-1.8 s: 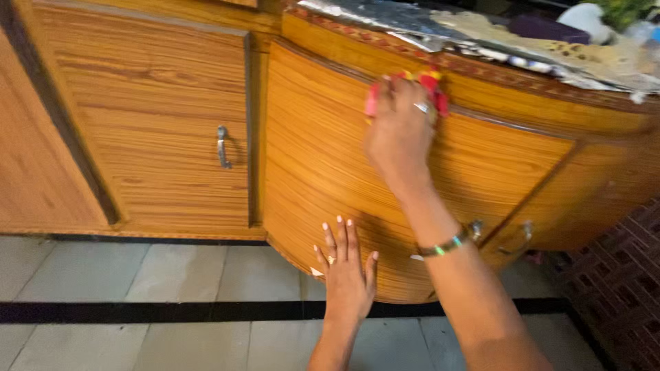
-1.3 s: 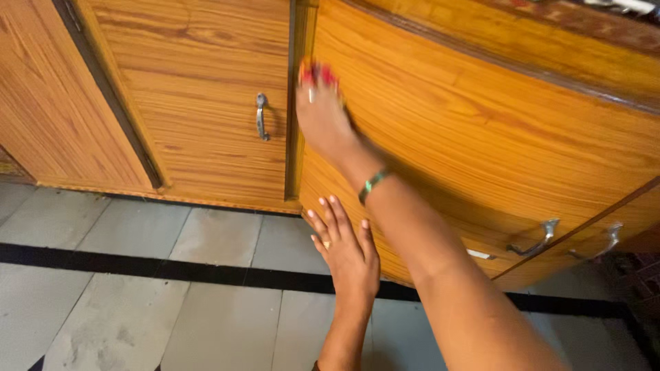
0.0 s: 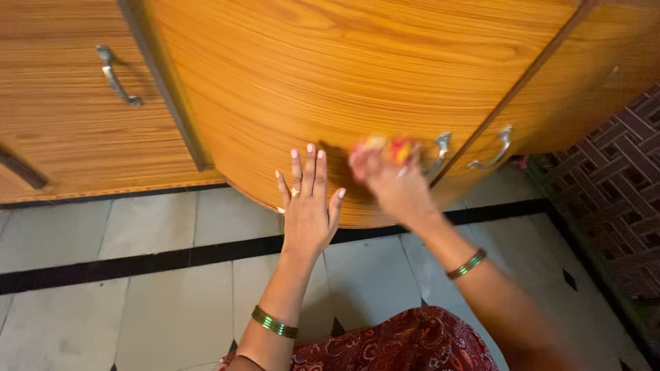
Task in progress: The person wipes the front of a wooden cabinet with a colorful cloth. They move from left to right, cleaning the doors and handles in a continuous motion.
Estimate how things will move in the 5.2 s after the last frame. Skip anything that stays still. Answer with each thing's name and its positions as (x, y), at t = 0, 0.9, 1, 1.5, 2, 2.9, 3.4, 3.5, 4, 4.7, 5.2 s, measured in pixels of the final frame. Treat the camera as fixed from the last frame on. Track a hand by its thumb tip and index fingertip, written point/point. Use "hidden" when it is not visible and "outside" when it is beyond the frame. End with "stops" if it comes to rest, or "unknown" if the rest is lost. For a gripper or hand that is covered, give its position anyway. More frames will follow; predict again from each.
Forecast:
red, pink and yellow cloth: (385, 155) (406, 128) (460, 69) (470, 151) (410, 204) (244, 192) (225, 188) (224, 188) (207, 184) (218, 212) (380, 140)
left hand: (343, 191)/(319, 151) (343, 191)/(343, 158) (344, 191)/(342, 157) (341, 200)/(341, 161) (339, 195)/(344, 156) (300, 185)/(284, 141) (294, 185)/(272, 142) (296, 184)/(271, 141) (296, 185)/(275, 142) (295, 179)/(277, 137) (296, 158)/(274, 121)
right hand: (382, 181)/(360, 157) (390, 157)/(382, 125) (430, 109)/(441, 64) (451, 172)/(468, 140) (391, 208)/(427, 194) (228, 199)/(243, 178) (228, 195)/(237, 172) (227, 196)/(236, 174) (212, 199)/(214, 170) (216, 207)/(214, 184) (405, 176)/(407, 131)

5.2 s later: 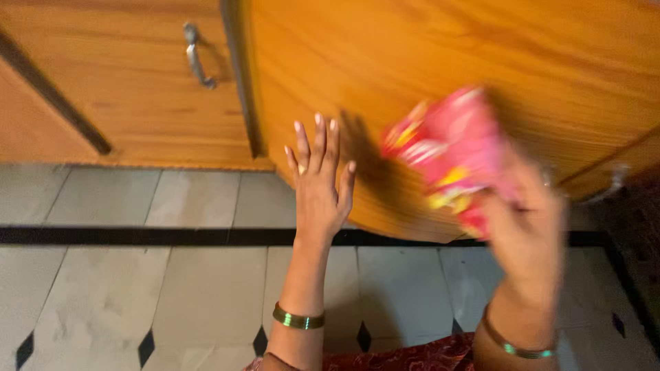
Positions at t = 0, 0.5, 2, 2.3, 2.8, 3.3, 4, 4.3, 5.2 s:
red, pink and yellow cloth: (454, 155) (464, 68) outside outside outside outside outside outside outside
left hand: (353, 163)/(335, 122) (408, 194)/(397, 151) (651, 56)/outside (655, 52)/outside outside outside outside outside outside
right hand: (479, 198)/(489, 147) (428, 103)/(443, 50) outside outside outside outside outside outside outside

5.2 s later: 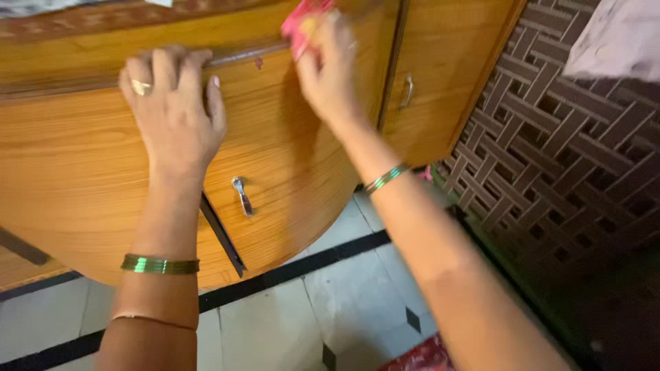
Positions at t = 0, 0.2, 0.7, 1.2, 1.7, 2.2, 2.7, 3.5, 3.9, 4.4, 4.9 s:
red, pink and yellow cloth: (309, 25) (280, 44) outside outside (379, 2) (300, 176) (233, 116) (41, 93) (146, 67) (369, 6) hidden
left hand: (205, 88)/(202, 64) (199, 96)/(188, 75) (191, 89)/(180, 80) (169, 124)/(157, 101) (179, 117)/(161, 91) (223, 128)/(212, 80) (188, 132)/(153, 89) (155, 147)/(124, 136) (148, 144)/(73, 125) (201, 96)/(179, 57) (189, 107)/(169, 70)
right hand: (310, 43)/(312, 16) (285, 74)/(267, 45) (364, 13)/outside (374, 1)/outside (379, 16)/outside (287, 197)/(286, 178) (235, 144)/(223, 118) (1, 134)/outside (141, 97)/(122, 85) (371, 7)/outside unknown

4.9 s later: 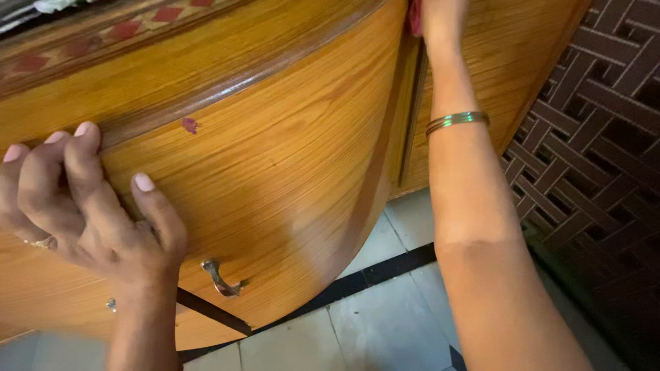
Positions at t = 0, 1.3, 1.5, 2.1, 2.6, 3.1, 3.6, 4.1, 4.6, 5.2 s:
red, pink and yellow cloth: hidden (270, 245) (401, 127) (343, 161) (178, 109) outside (85, 123) (359, 6) (365, 26) (182, 102)
left hand: (134, 191)/(93, 144) (127, 197)/(83, 141) (144, 205)/(96, 152) (126, 206)/(85, 157) (126, 202)/(63, 157) (127, 195)/(64, 147) (42, 217)/outside (62, 208)/outside (74, 211)/(11, 167) (84, 215)/(11, 171)

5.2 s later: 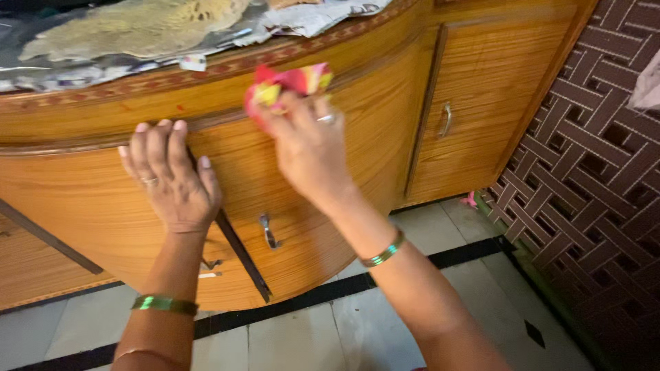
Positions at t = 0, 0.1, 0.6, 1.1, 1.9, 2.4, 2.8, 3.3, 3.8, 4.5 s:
red, pink and yellow cloth: (286, 90) (360, 63) (435, 20) (305, 80) (416, 70) (348, 161) (300, 201) (267, 127) (319, 198) (380, 214)
left hand: (204, 159)/(180, 124) (204, 153)/(179, 119) (202, 153)/(172, 114) (199, 155)/(159, 123) (201, 164)/(157, 128) (200, 160)/(156, 130) (200, 163)/(156, 134) (206, 166)/(160, 136) (193, 166)/(156, 135) (190, 165)/(169, 128)
right hand: (283, 126)/(258, 105) (362, 95)/(344, 71) (432, 34)/(428, 13) (275, 125)/(263, 99) (402, 85)/(433, 53) (329, 185)/(334, 162) (295, 226)/(279, 218) (260, 169)/(261, 152) (311, 227)/(303, 209) (373, 203)/(386, 193)

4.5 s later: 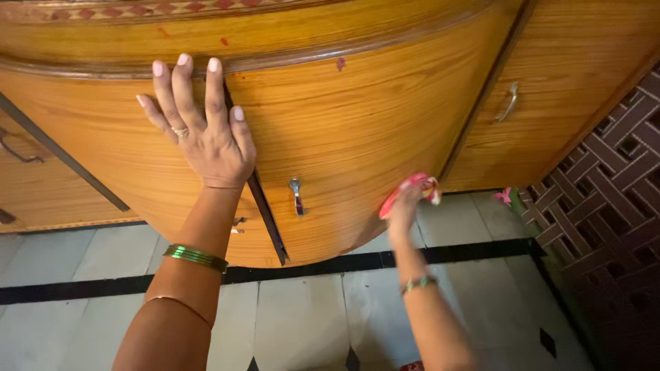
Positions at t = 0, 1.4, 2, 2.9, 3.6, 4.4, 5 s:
red, pink and yellow cloth: (410, 192) (379, 163) (322, 108) (277, 82) (463, 114) (349, 183) (408, 68)
right hand: (406, 179)/(421, 171) (358, 179)/(362, 157) (306, 144)/(314, 114) (280, 125)/(263, 89) (460, 106)/(475, 98) (326, 196)/(331, 174) (369, 104)/(400, 79)

